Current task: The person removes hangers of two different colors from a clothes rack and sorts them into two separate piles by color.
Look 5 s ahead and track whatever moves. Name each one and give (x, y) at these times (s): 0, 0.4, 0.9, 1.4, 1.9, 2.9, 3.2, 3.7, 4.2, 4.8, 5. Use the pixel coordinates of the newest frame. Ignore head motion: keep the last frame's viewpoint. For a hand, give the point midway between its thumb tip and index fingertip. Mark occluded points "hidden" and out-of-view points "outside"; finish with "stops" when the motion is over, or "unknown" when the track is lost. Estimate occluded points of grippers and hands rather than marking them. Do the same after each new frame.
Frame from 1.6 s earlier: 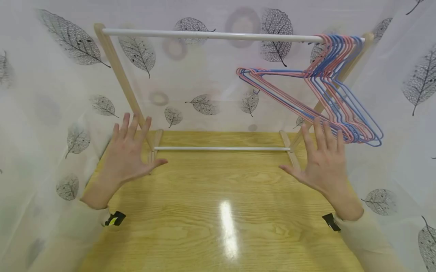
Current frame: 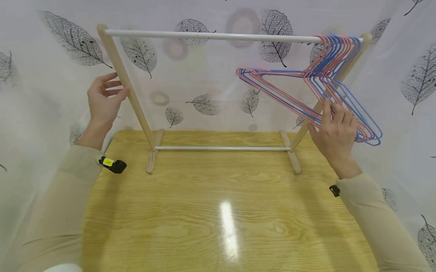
pink wire hanger: (300, 92) (299, 92) (284, 92) (270, 90) (260, 88) (216, 140) (203, 161) (183, 186) (172, 191) (164, 195) (164, 195)
right hand: (318, 109) (322, 108) (316, 109) (306, 109) (298, 108) (250, 154) (235, 171) (212, 192) (198, 199) (190, 202) (191, 200)

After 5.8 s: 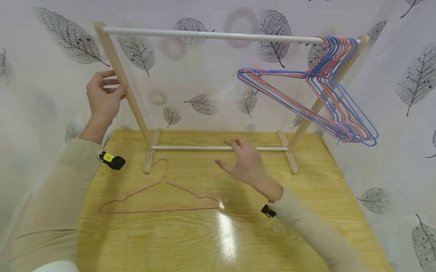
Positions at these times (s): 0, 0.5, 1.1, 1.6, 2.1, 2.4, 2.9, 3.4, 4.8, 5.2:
pink wire hanger: hidden (302, 93) (302, 93) (301, 93) (298, 95) (294, 95) (294, 92) (296, 92) (214, 163) (196, 176)
right hand: (220, 152) (268, 107) (310, 74) (314, 72) (308, 72) (300, 71) (303, 64) (307, 64) (217, 141) (200, 153)

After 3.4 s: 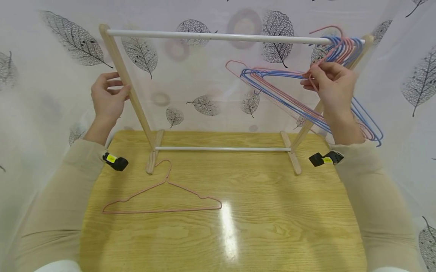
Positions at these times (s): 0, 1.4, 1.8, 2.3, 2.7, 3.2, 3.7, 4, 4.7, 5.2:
pink wire hanger: (300, 93) (217, 164) (199, 177) (176, 189) (166, 193) stops
right hand: (311, 64) (220, 142) (203, 154) (181, 165) (166, 171) (166, 172) (168, 175) (172, 174) (185, 166) (212, 146)

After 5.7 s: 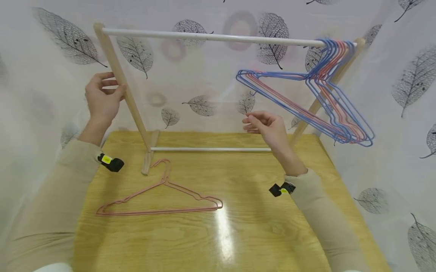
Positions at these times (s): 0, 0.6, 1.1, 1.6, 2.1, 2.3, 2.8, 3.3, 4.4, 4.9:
blue wire hanger: (300, 96) (300, 96) (300, 96) (300, 96) (295, 96) (289, 94) (285, 93) (280, 95) (286, 106) (277, 139)
right hand: (247, 116) (292, 89) (318, 74) (317, 76) (308, 77) (303, 76) (294, 73) (285, 73) (295, 81) (282, 115)

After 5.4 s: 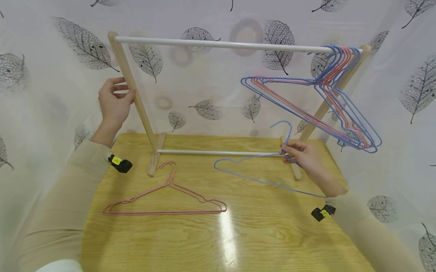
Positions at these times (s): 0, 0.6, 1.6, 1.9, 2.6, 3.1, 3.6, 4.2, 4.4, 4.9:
blue wire hanger: (278, 170) (279, 192) (282, 203) stops
right hand: (282, 147) (279, 170) (281, 182) (284, 179) (290, 159) (300, 135) (311, 106) (325, 80) (327, 78) (324, 80)

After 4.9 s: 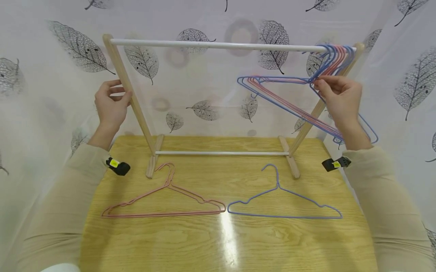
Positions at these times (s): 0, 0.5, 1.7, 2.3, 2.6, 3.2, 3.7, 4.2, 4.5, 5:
blue wire hanger: (304, 100) (297, 100) (290, 100) (297, 100) (296, 113) (285, 147) (279, 173) (278, 190) (282, 195) (283, 200)
right hand: (318, 79) (310, 81) (296, 75) (306, 74) (303, 89) (288, 126) (282, 150) (280, 168) (282, 173) (282, 179)

